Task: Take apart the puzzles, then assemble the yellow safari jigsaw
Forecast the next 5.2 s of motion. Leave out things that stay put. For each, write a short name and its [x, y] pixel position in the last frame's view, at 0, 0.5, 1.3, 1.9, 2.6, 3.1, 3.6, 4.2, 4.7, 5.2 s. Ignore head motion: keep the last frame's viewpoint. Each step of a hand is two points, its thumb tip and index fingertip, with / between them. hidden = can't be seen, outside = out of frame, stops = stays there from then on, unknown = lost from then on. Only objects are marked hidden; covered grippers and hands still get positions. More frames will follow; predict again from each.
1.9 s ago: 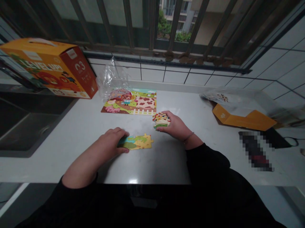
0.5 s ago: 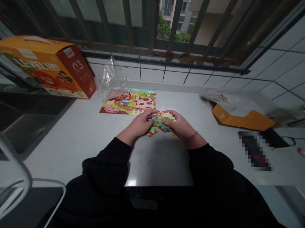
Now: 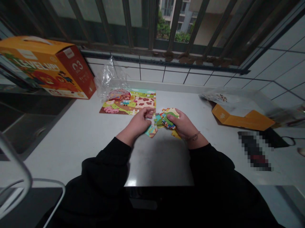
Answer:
stack of safari puzzle pieces: [169, 118] [163, 123] [167, 119] [185, 109] [176, 112] [167, 118] [164, 117] [164, 119] stops
yellow puzzle piece: [175, 134] [175, 134] [175, 134] [178, 132] [160, 120] hidden hidden hidden hidden hidden
left hand: [149, 124]/[155, 111] [153, 115]/[151, 107] [157, 125]/[159, 115] [177, 134]/[176, 123] [160, 122]/[159, 115] [160, 119]/[161, 113] [159, 106]/[161, 108] [158, 104]/[162, 109] [159, 106]/[162, 109] [120, 101]/[116, 98]
right hand: [165, 115]/[166, 112] [160, 123]/[163, 115] [162, 117]/[167, 113] [185, 101]/[188, 105] [175, 107]/[180, 106] [162, 119]/[169, 110] [157, 128]/[165, 107] [156, 130]/[160, 113] [157, 130]/[156, 112] [158, 129]/[158, 115]

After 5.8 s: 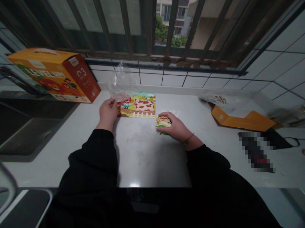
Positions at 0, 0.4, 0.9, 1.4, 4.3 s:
stack of safari puzzle pieces: [163, 124] [168, 119] [164, 125] [162, 131] [176, 119]
clear plastic bag: [122, 85] [136, 101] [139, 104] [138, 104] [177, 121]
left hand: [117, 104]/[117, 102] [115, 103]/[118, 103] [144, 117]/[141, 101] [141, 112]/[137, 106] [171, 129]/[173, 127]
right hand: [157, 130]/[158, 117] [163, 118]/[168, 110] [162, 125]/[160, 115] [161, 134]/[156, 122] [174, 128]/[176, 116]

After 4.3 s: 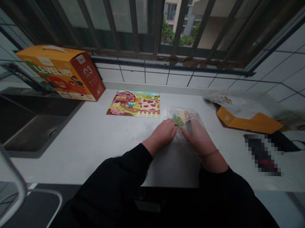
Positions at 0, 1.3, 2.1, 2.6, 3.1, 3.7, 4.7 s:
stack of safari puzzle pieces: [183, 119] [187, 103] [189, 102] [194, 100] stops
clear plastic bag: [184, 120] [188, 106] [191, 105] [197, 105] stops
farm jigsaw puzzle: [135, 104] [132, 105] [152, 118] [153, 120] [156, 125] [157, 124] [157, 127]
left hand: [176, 129]/[178, 127] [148, 118]/[153, 118] [164, 128]/[164, 132] [132, 111]/[132, 111] [134, 109]/[132, 115] [138, 106]/[137, 106] [140, 112]/[137, 112]
right hand: [179, 128]/[182, 116] [181, 112]/[180, 106] [186, 111]/[187, 105] [179, 111]/[179, 114] [179, 111]/[179, 114] [180, 107]/[179, 111] [171, 116]/[175, 111]

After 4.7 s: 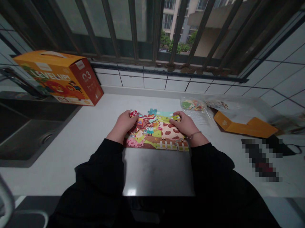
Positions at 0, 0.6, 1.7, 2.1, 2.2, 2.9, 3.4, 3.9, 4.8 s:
farm jigsaw puzzle: [156, 132] [156, 134] [157, 138] [156, 140] [156, 140] [155, 144] stops
left hand: [138, 117]/[135, 118] [146, 113]/[142, 110] [153, 127]/[152, 117] [151, 125]/[155, 116] [151, 125]/[155, 117] [146, 115]/[144, 111] [142, 114]/[139, 111] [155, 121]/[155, 117] [152, 122]/[152, 117]
right hand: [170, 121]/[173, 116] [170, 117]/[173, 110] [161, 126]/[161, 120] [157, 130]/[157, 119] [157, 130]/[159, 118] [159, 122]/[162, 122] [164, 115]/[166, 114] [159, 120]/[163, 118] [158, 123]/[161, 123]

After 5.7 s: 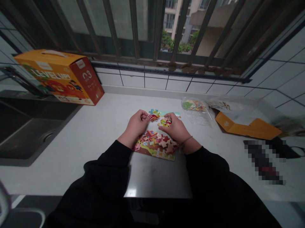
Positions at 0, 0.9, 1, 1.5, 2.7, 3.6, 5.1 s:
mint green puzzle strip: [169, 114] [169, 114] [169, 114] [169, 114] [169, 114] [169, 114] [161, 114]
left hand: [149, 119]/[148, 118] [144, 121]/[140, 119] [145, 121]/[142, 119] [151, 125]/[152, 119] [153, 124]/[158, 121] [147, 124]/[146, 118] [152, 120]/[154, 118]
right hand: [159, 128]/[163, 118] [158, 128]/[162, 126] [158, 128]/[161, 125] [157, 132]/[159, 119] [157, 132]/[159, 121] [157, 130]/[159, 124] [162, 122]/[167, 113]

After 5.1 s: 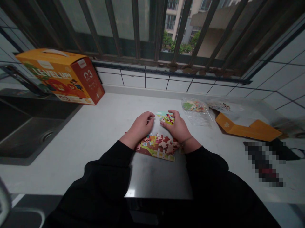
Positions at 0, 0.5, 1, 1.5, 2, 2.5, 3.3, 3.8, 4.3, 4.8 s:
stack of farm puzzle pieces: [168, 118] [169, 119] [165, 123] [169, 120] [170, 121] [171, 121] [169, 120] [165, 122] [161, 124] [184, 113]
mint green puzzle strip: [162, 115] [157, 117] [153, 124] [149, 117] [156, 123] [160, 120] [161, 119] hidden hidden hidden
left hand: [153, 120]/[155, 118] [146, 119]/[148, 116] [148, 130]/[145, 124] [150, 121]/[147, 119] [155, 125]/[154, 123] [153, 120]/[153, 117] [156, 121]/[159, 117] [152, 123]/[158, 122] unknown
right hand: [162, 123]/[168, 113] [164, 123]/[168, 117] [159, 128]/[162, 120] [162, 120]/[167, 117] [164, 119]/[167, 116] [170, 116]/[168, 115] [162, 118]/[165, 117] [157, 127]/[164, 121] [157, 130]/[158, 120] [175, 112]/[182, 109]

